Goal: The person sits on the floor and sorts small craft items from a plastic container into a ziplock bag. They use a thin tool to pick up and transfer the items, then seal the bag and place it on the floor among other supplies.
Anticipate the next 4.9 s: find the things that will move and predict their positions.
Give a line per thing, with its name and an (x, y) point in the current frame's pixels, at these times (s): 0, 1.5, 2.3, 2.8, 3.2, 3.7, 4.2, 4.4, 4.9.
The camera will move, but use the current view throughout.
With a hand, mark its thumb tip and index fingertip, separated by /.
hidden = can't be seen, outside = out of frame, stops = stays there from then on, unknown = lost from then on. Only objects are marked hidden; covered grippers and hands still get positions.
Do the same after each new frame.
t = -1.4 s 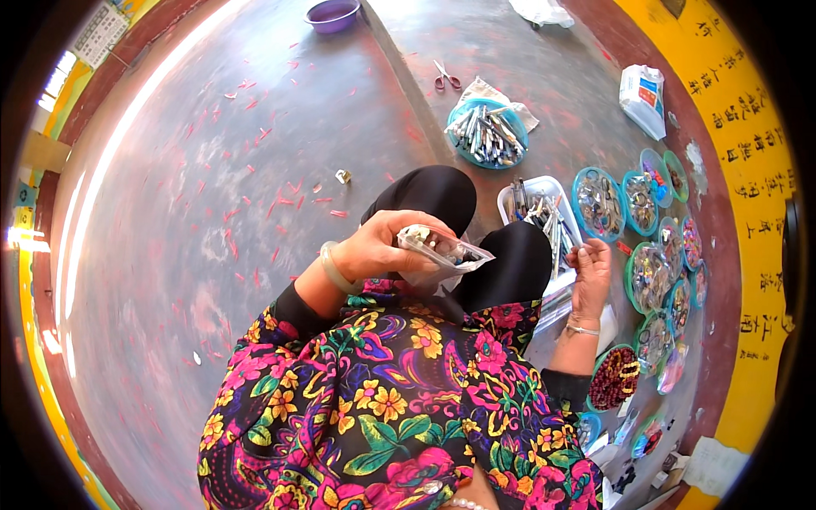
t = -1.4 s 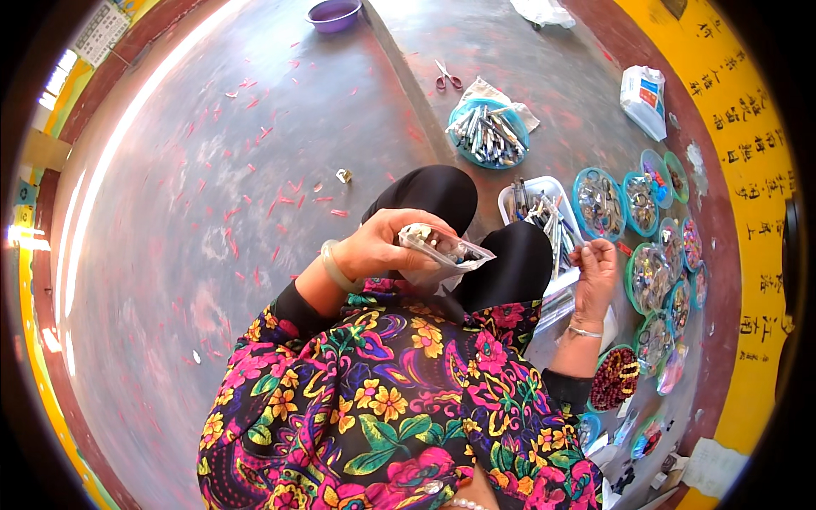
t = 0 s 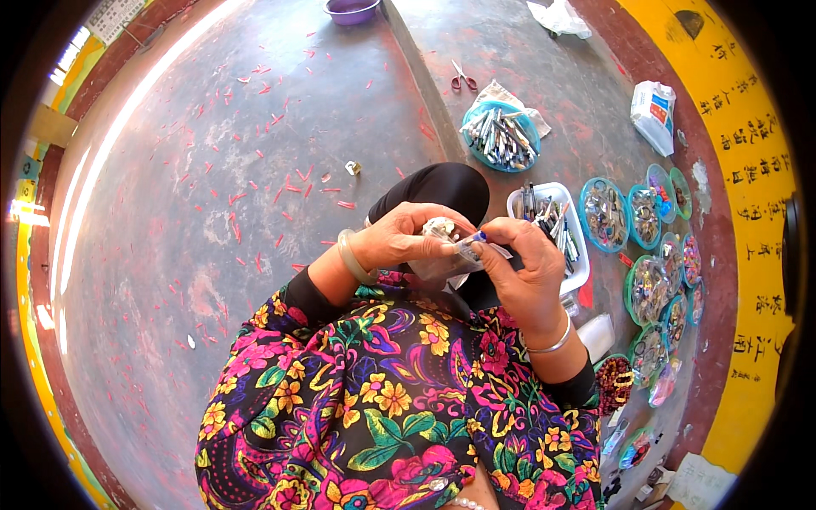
cream pen with blue tip: hidden (560, 261) (569, 258) (570, 237) (535, 249) (525, 250) (499, 249) (484, 250) (474, 260)
left hand: (451, 250)/(470, 229) (443, 262)/(461, 232) (449, 258)/(467, 233) (446, 258)/(465, 232) (450, 255)/(468, 233) (450, 264)/(472, 238) (452, 264)/(473, 239) (452, 262)/(470, 236) (448, 267)/(472, 239)
right hand: (480, 247)/(487, 232) (557, 281)/(561, 277) (576, 275)/(578, 272) (628, 261)/(633, 248) (597, 259)/(603, 239) (573, 243)/(573, 224) (522, 245)/(524, 226) (500, 245)/(503, 230) (494, 258)/(489, 249)

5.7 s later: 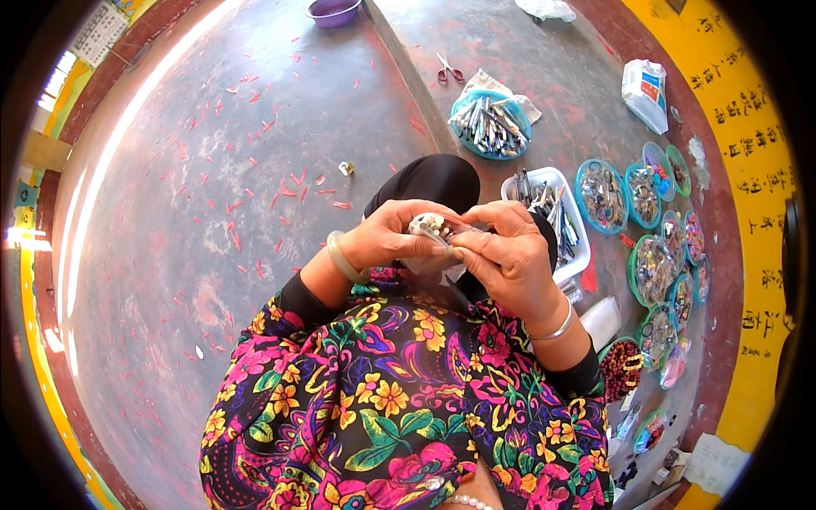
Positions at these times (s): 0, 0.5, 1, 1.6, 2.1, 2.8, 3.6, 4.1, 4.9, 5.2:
clear ziplock bag of pens: (437, 242) (446, 243) (439, 240) (418, 223) (424, 226) (430, 231) (433, 235) (434, 234) (438, 239) (440, 241)
pale gray pen: hidden hidden hidden hidden (553, 222) (587, 258) (571, 253) (565, 265) (527, 235) (509, 236)
left hand: (437, 247)/(458, 219) (433, 247)/(455, 223) (434, 256)/(450, 216) (405, 239)/(417, 201) (412, 240)/(424, 202) (416, 247)/(432, 208) (420, 248)/(436, 211) (423, 249)/(440, 213) (430, 255)/(447, 220) (433, 258)/(451, 224)
right hand: (464, 252)/(461, 238) (470, 264)/(482, 211) (465, 256)/(466, 227) (566, 239)/(568, 238) (550, 236)/(555, 238) (595, 288)/(589, 286) (588, 283)/(592, 275) (592, 291)/(598, 280) (587, 228)/(590, 212) (548, 224)/(545, 210)

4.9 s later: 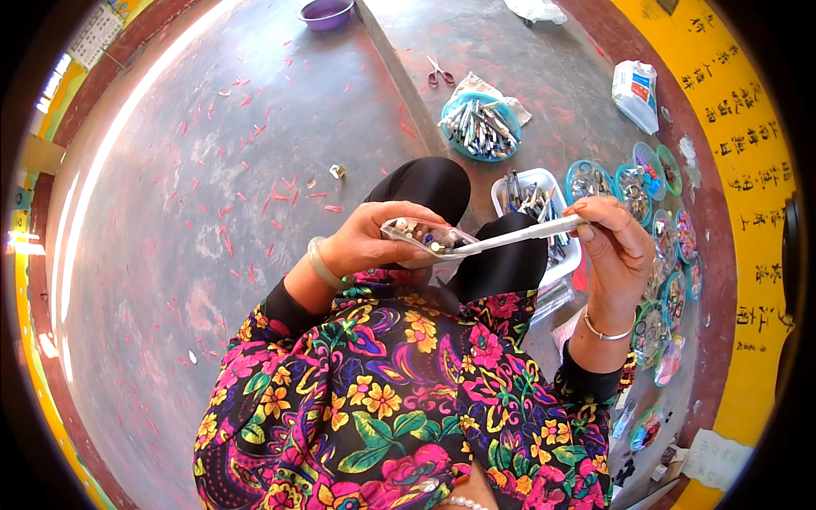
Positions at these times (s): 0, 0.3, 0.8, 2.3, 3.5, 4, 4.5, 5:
clear ziplock bag of pens: (428, 241) (430, 243) (427, 241) (429, 231) (425, 229) (426, 237) (427, 228) (418, 223)
pale gray pen: (516, 236) (498, 236) (460, 246) hidden hidden hidden hidden hidden
left hand: (420, 257)/(437, 222) (423, 260)/(441, 225) (422, 253)/(442, 216) (420, 238)/(437, 202) (417, 237)/(431, 200) (418, 243)/(436, 208) (407, 222)/(431, 200) (408, 244)/(424, 192)
right hand: (577, 227)/(579, 211) (537, 224)/(534, 210) (469, 251)/(464, 235) (473, 220)/(482, 211) (463, 244)/(460, 227) (468, 237)/(479, 245) (479, 216)/(486, 224) (465, 216)/(472, 229)

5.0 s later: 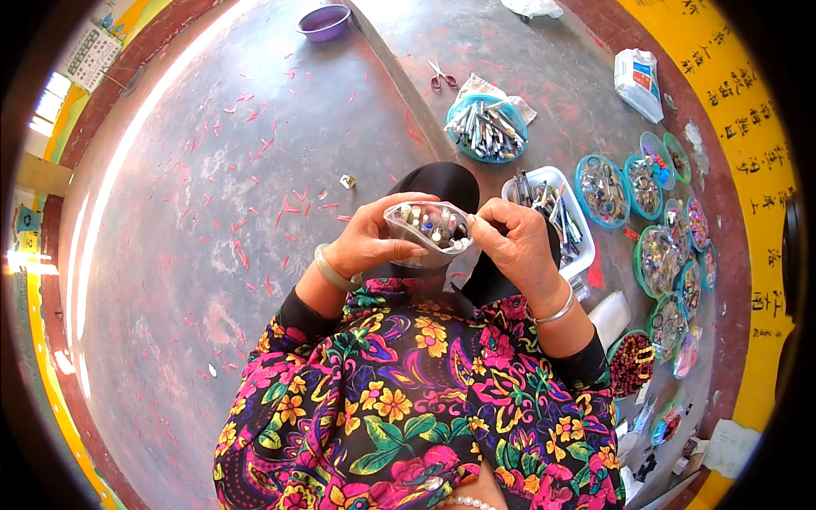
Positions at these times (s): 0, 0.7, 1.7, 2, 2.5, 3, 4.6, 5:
peach and white patterned pen: hidden hidden (555, 219) (586, 214) (503, 230) (463, 237) hidden hidden
left hand: (419, 251)/(432, 199) (407, 259)/(423, 214) (412, 260)/(428, 217) (417, 254)/(433, 213) (428, 255)/(447, 208) (432, 258)/(451, 211) (415, 259)/(428, 214) (415, 263)/(427, 217)
right hand: (474, 222)/(481, 233) (571, 208)/(565, 209) (567, 225)/(565, 228) (605, 227)/(602, 222) (559, 239)/(565, 224) (498, 234)/(498, 219) (533, 219)/(532, 201) (566, 251)/(571, 245)

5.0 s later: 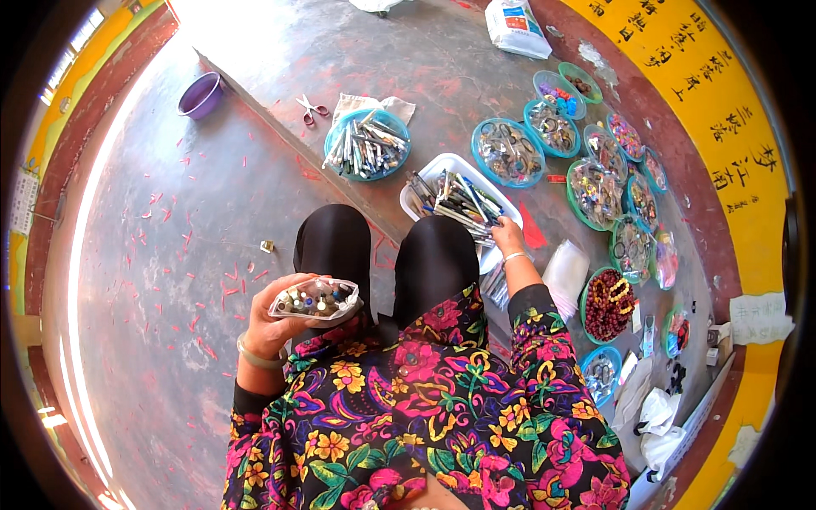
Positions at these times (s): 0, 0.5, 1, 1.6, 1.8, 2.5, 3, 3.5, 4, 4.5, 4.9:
dark blue pen: hidden (473, 224) (461, 213) (362, 279) (349, 291) (300, 302) hidden hidden hidden hidden hidden
pink and white pen: hidden hidden hidden hidden hidden hidden hidden hidden (487, 243) (488, 239) (514, 228)
left hand: (312, 324)/(309, 275) (316, 323)/(312, 274) (316, 317)/(319, 271) (323, 315)/(326, 268) (322, 314)/(327, 267) (324, 316)/(328, 268) (322, 314)/(325, 263) (313, 313)/(311, 269) (316, 315)/(314, 269) stops
right hand: (493, 226)/(497, 217) (484, 227)/(488, 228) (493, 219)/(490, 211) (424, 264)/(424, 247) (402, 277)/(398, 262) (306, 297)/(299, 288) (308, 309)/(294, 294) (461, 190)/(459, 171) (482, 252)/(490, 249) (486, 251)/(497, 249) (541, 234)/(538, 232)

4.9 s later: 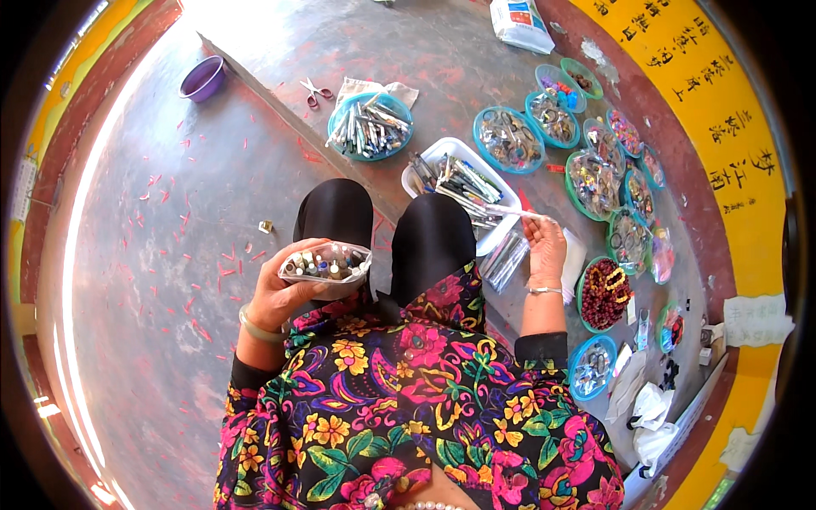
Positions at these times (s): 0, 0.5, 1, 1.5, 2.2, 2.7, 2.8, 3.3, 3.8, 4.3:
clear ziplock bag of pens: (328, 266) (326, 265) (329, 264) (327, 266) (332, 264) (328, 267) (325, 266) (322, 263) (309, 264) (318, 267)
pink and white pen: (515, 212) (486, 241) (443, 275) (389, 249) (357, 262) (318, 259) (315, 263) hidden hidden hidden
right hand: (541, 218)/(538, 216) (514, 216)/(504, 207) (442, 303)/(432, 291) (444, 264)/(436, 239) (415, 250)/(399, 237) (332, 253)/(326, 235) (326, 258)/(319, 241) (341, 266)/(326, 254) (325, 283)/(311, 267) (478, 177)/(475, 163)

